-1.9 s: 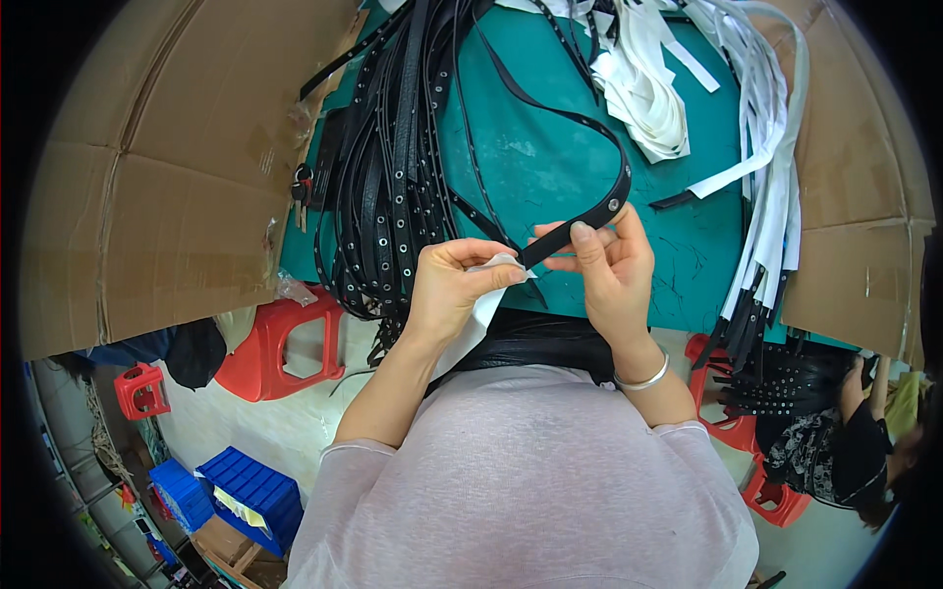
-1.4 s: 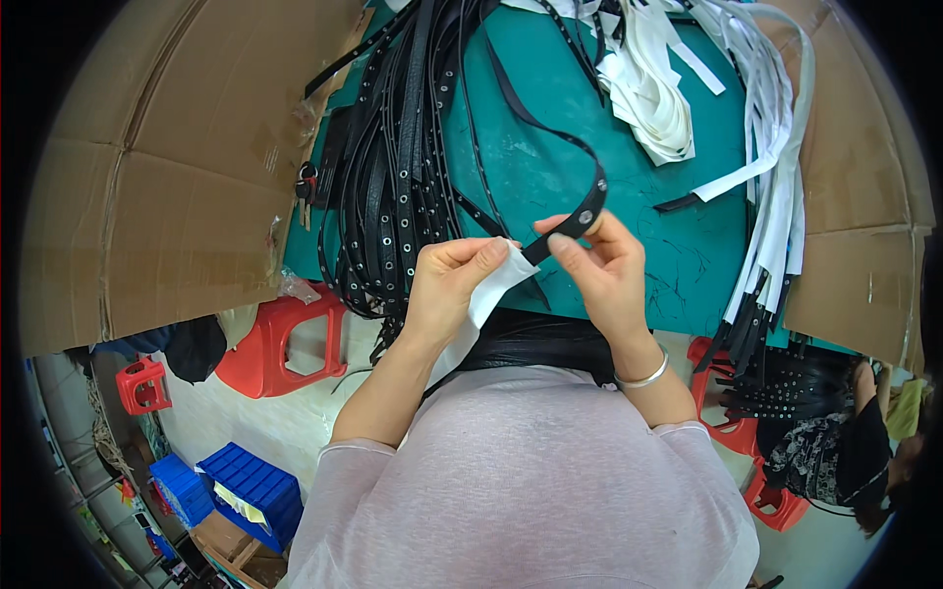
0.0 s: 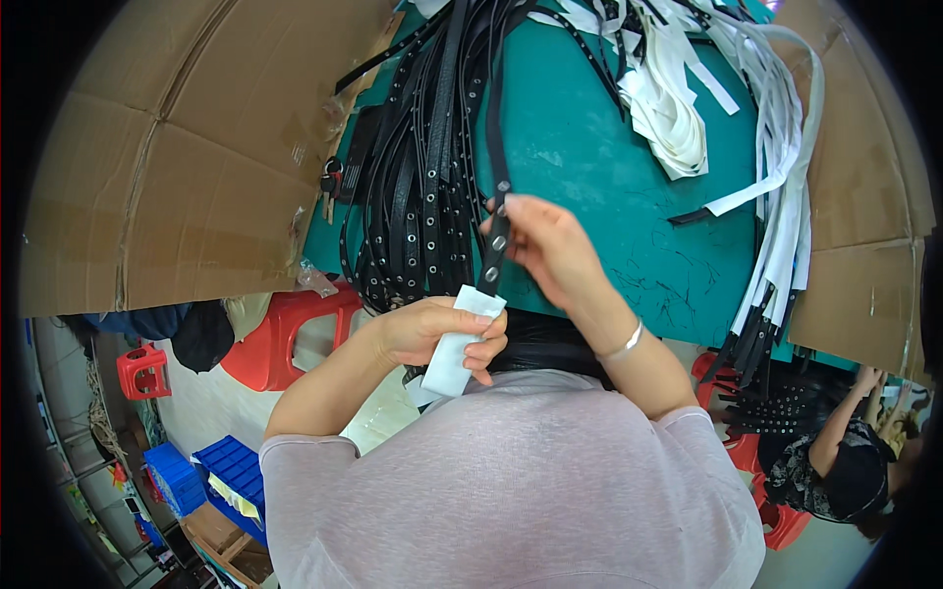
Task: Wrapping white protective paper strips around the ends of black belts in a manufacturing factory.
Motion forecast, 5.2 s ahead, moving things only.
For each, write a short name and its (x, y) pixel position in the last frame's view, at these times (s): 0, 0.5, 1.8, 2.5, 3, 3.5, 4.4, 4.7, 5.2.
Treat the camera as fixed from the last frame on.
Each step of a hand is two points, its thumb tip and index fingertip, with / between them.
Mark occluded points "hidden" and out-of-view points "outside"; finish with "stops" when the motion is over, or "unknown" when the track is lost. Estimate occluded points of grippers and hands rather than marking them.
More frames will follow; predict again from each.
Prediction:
black eyelet belt: (497, 147) (516, 144) (551, 204) (540, 235) (585, 240) (632, 232) (620, 198) (593, 218) outside
white paper sleeve: (452, 356) (437, 353) (454, 365) (472, 352) (474, 361) (468, 355) (459, 355) (472, 346) (549, 159)
left hand: (488, 316)/(478, 338) (478, 308)/(469, 329) (503, 329)/(498, 341) (533, 314)/(524, 331) (535, 334)/(523, 350) (555, 337)/(536, 349) (559, 327)/(542, 337) (571, 309)/(558, 321) outside/(618, 22)
right hand: (498, 215)/(488, 221) (495, 182)/(491, 183) (551, 189)/(547, 191) (546, 233)/(523, 223) (621, 169)/(599, 154) (717, 163)/(684, 144) (595, 267)/(583, 234) (579, 248)/(575, 244) (493, 276)/(463, 257)

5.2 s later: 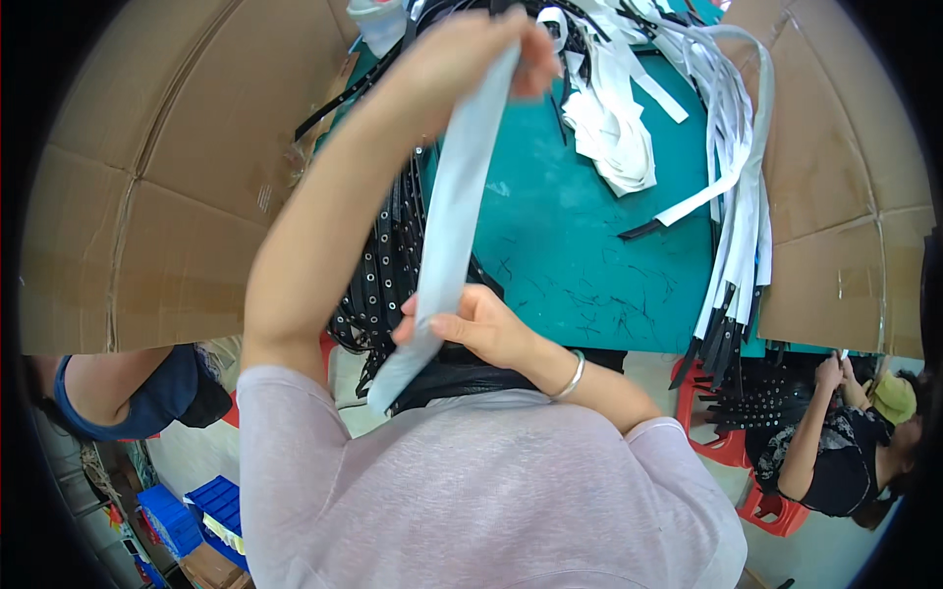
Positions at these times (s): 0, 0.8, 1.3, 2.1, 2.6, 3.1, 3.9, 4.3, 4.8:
white paper sleeve: (457, 206) (799, 123) stops
black eyelet belt: (425, 183) (425, 183) (425, 183) (425, 183) (444, 175) (515, 115) (555, 121) stops
white paper sleeve: (641, 77) (641, 77) (623, 58) (542, 115) (299, 456) (505, 297) (473, 328) (471, 331) (473, 319)
left hand: (520, 26)/(535, 55) (593, 179)/(594, 163) (499, 221)/(502, 209) (467, 299)/(471, 270) (155, 468)/(144, 464) (525, 306)/(501, 273) (500, 288)/(500, 279) (502, 303)/(471, 286) (499, 303)/(464, 290)
right hand: (438, 310)/(412, 294) (667, 106)/(676, 100) (668, 108)/(667, 112) (518, 304)/(507, 246) (484, 275)/(496, 260) (515, 291)/(517, 285) (607, 213)/(580, 230) (571, 213)/(552, 222) (549, 218)/(533, 224)

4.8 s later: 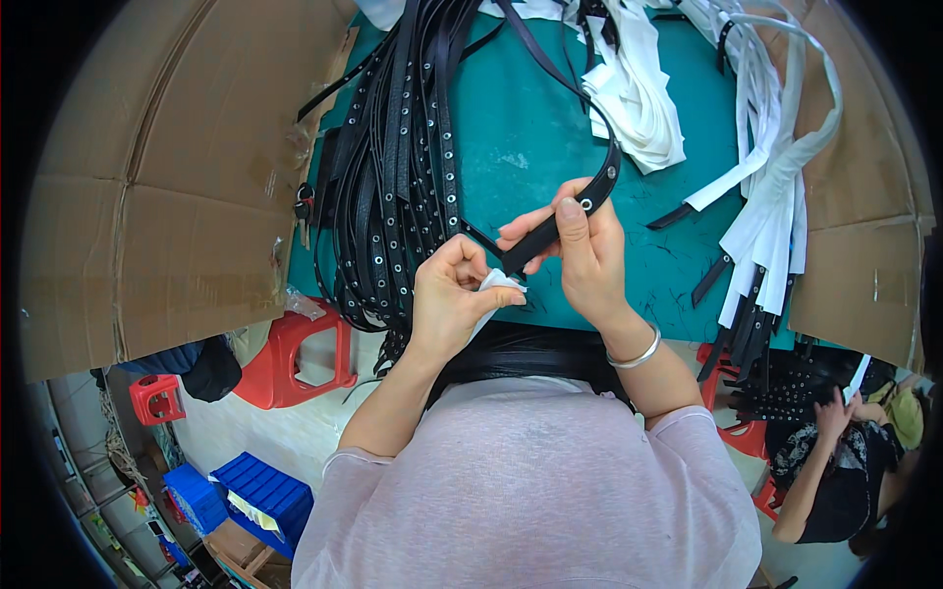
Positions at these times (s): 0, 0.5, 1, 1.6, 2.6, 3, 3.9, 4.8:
black eyelet belt: (567, 85) (570, 90) (548, 91) (507, 72) (484, 93) (481, 141) (586, 151) (525, 203)
white paper sleeve: (488, 306) (489, 309) (475, 322) (470, 318) (440, 359) (418, 377) (425, 369) (438, 374)
left hand: (516, 289)/(477, 274) (519, 293)/(480, 278) (510, 286)/(484, 270) (485, 255)/(471, 260) (467, 290)/(463, 317) (454, 295)/(449, 323) (485, 344)/(477, 340) (497, 343)/(480, 335)
right hand: (570, 198)/(552, 203) (570, 196)/(552, 200) (545, 206)/(533, 215) (501, 236)/(495, 249) (470, 204)/(466, 209) (457, 214)/(449, 218) (546, 176)/(530, 171) (511, 203)/(501, 196)

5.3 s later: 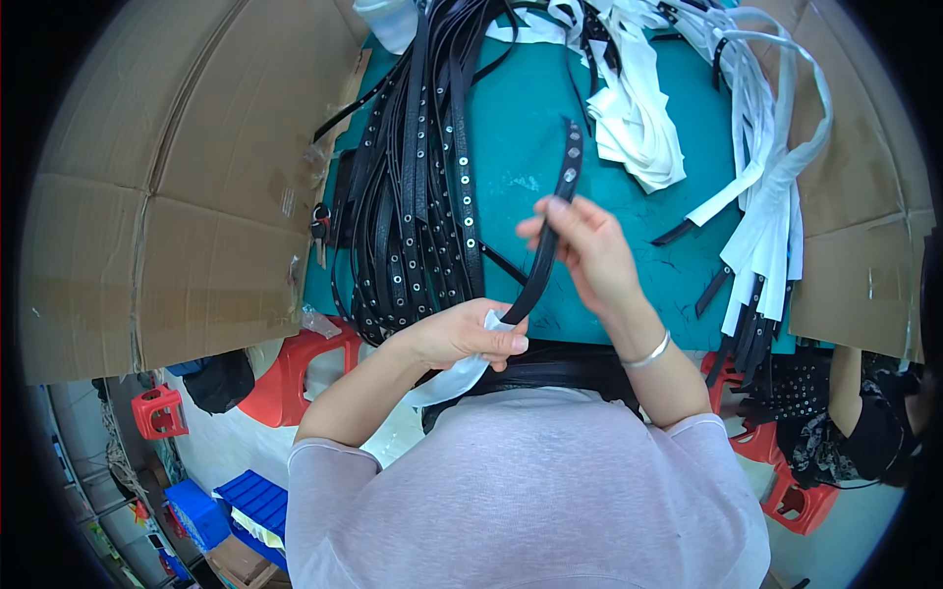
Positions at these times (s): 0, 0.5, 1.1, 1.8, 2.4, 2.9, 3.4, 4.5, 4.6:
black eyelet belt: (547, 250) (570, 226) (587, 233) (611, 219) (402, 408) hidden hidden hidden hidden
white paper sleeve: (455, 380) (449, 374) (448, 359) (490, 364) (601, 235) (728, 130) stops
white paper sleeve: hidden hidden hidden hidden hidden hidden (615, 131) (401, 205) (363, 242)
white paper sleeve: hidden hidden hidden hidden hidden hidden (633, 134) (582, 183) (594, 173)
left hand: (523, 347)/(506, 340) (531, 349)/(514, 336) (486, 343)/(504, 296) (561, 302)/(546, 308) (587, 27)/(601, 29) (500, 278)/(506, 262) (543, 255)/(543, 248) (172, 387)/(164, 362) (154, 454)/(138, 430)
right hand: (544, 212)/(527, 211) (566, 230)/(560, 228) (561, 251)/(565, 237) (579, 255)/(575, 254) (627, 171)/(628, 148) (643, 109)/(643, 90) (621, 159)/(622, 158) (573, 220)/(579, 200) (530, 242)/(535, 222)

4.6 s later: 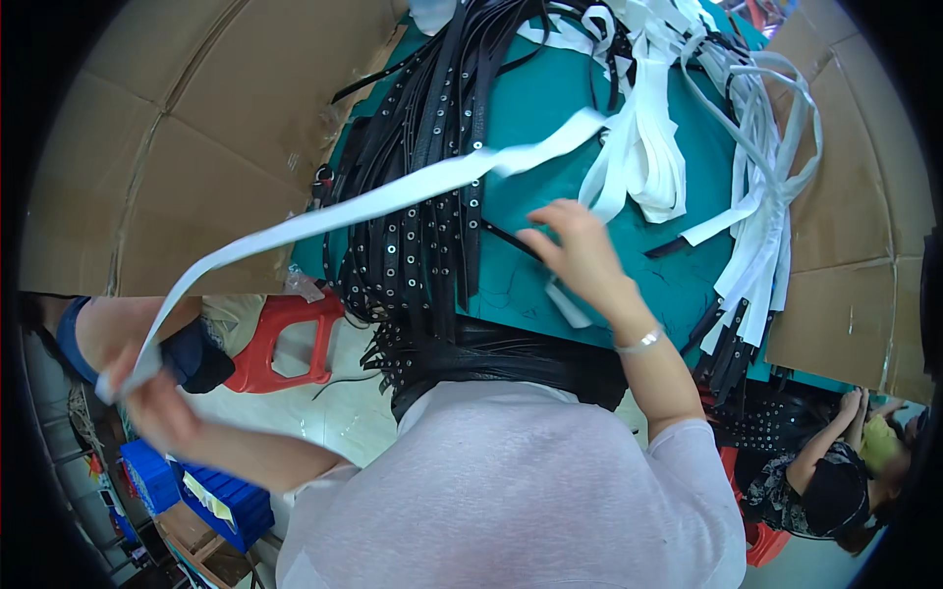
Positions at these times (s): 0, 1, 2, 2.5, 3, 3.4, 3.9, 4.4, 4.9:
black eyelet belt: (477, 130) (559, 139) (543, 139) (544, 147) (523, 139) (526, 139) (538, 141) (496, 150) (526, 116)
white paper sleeve: (368, 206) (494, 331) (509, 327) (500, 327) (487, 347) (474, 337) (462, 340) (445, 343) (474, 312)
left hand: (114, 391)/(103, 361) (511, 284)/(496, 261) (533, 297)/(498, 284) (530, 290)/(504, 261) (496, 305)/(506, 309) (490, 290)/(497, 298) (483, 306)/(495, 307) (482, 301)/(482, 321) (503, 205)/(526, 218)
right hand: (534, 232)/(542, 214) (578, 257)/(564, 260) (541, 271)/(543, 267) (533, 288)/(528, 279) (508, 235)/(501, 246) (505, 237)/(501, 238) (514, 249)/(515, 254) (494, 241)/(480, 242) (519, 220)/(514, 223)

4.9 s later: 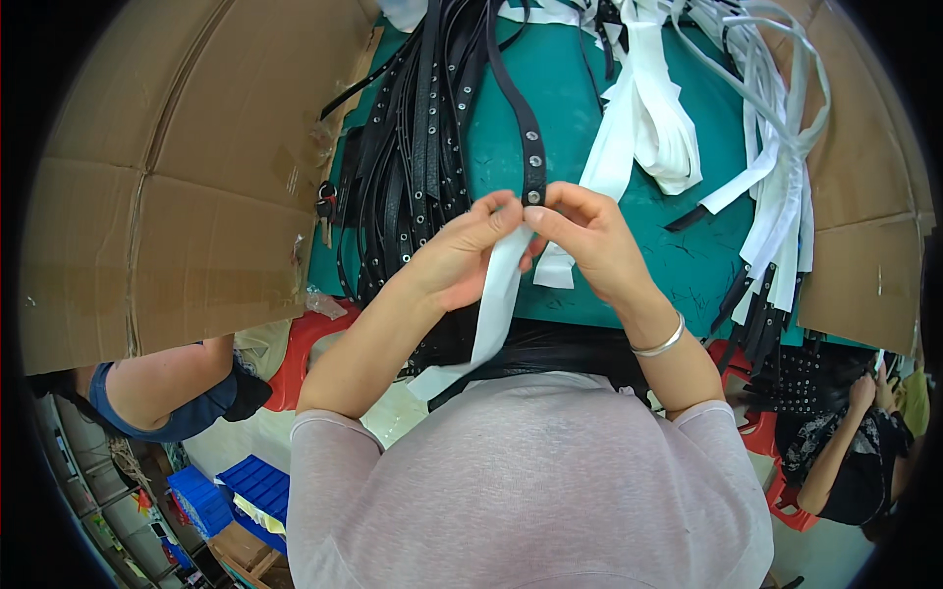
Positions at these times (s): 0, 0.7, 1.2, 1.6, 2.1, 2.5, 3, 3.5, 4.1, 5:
black eyelet belt: (516, 103) (493, 129) (481, 149) (526, 165) (516, 148) (555, 152) (507, 207) (598, 190) (623, 160) (656, 110)
white paper sleeve: (494, 317) (459, 341) (451, 348) (457, 352) (452, 365) (456, 345) (457, 343) (464, 342) (472, 350) (496, 320)
left hand: (507, 201)/(534, 209) (481, 297)/(485, 323) (481, 311)/(480, 332) (492, 310)/(496, 326) (486, 312)/(487, 342) (479, 322)/(487, 346) (486, 307)/(490, 334) (499, 310)/(500, 333) (533, 313)/(527, 331) (581, 236)/(577, 272)
right hand: (526, 215)/(521, 219) (490, 223)/(482, 228) (490, 195)/(487, 204) (515, 182)/(507, 188) (507, 158)/(493, 164) (528, 187)/(520, 183) (496, 247)/(478, 235) (548, 209)/(529, 201) (643, 118)/(616, 106) (633, 143)/(599, 119)

